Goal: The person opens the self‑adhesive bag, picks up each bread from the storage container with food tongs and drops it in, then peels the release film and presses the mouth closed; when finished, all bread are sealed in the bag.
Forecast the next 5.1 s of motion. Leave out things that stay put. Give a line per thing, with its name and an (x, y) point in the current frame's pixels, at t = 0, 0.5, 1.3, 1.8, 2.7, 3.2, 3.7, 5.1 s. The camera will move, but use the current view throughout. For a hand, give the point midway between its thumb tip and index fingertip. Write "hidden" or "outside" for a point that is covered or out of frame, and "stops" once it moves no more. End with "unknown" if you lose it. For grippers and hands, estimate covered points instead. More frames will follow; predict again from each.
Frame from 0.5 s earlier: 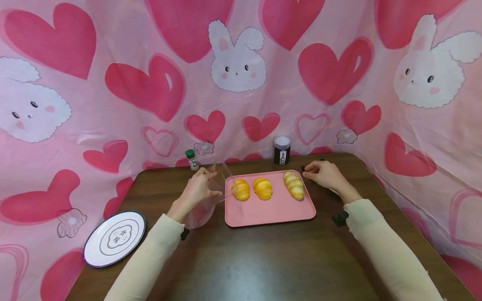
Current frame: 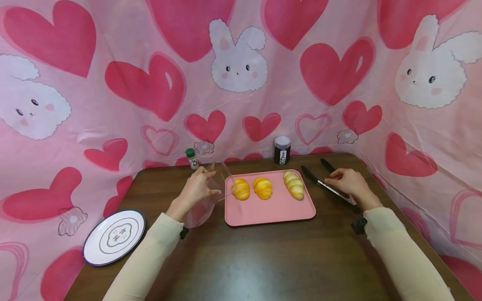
black and steel food tongs: (334, 186) (332, 183) (330, 181) (330, 179) (301, 173) (283, 182) (272, 189) (272, 203)
right hand: (331, 180) (338, 185) (341, 185) (341, 183) (315, 177) (295, 184) (279, 190) (268, 196)

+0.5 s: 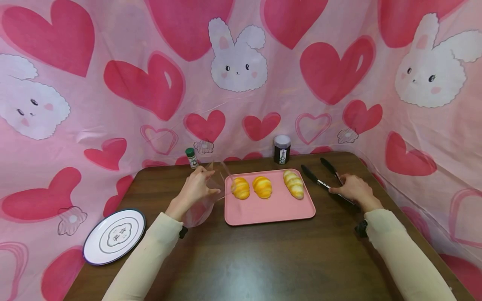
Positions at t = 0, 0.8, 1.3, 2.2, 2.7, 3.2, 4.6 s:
black and steel food tongs: (332, 183) (330, 181) (330, 179) (301, 173) (283, 182) (272, 189) (272, 203)
right hand: (338, 185) (341, 185) (341, 182) (314, 176) (295, 183) (279, 190) (267, 196)

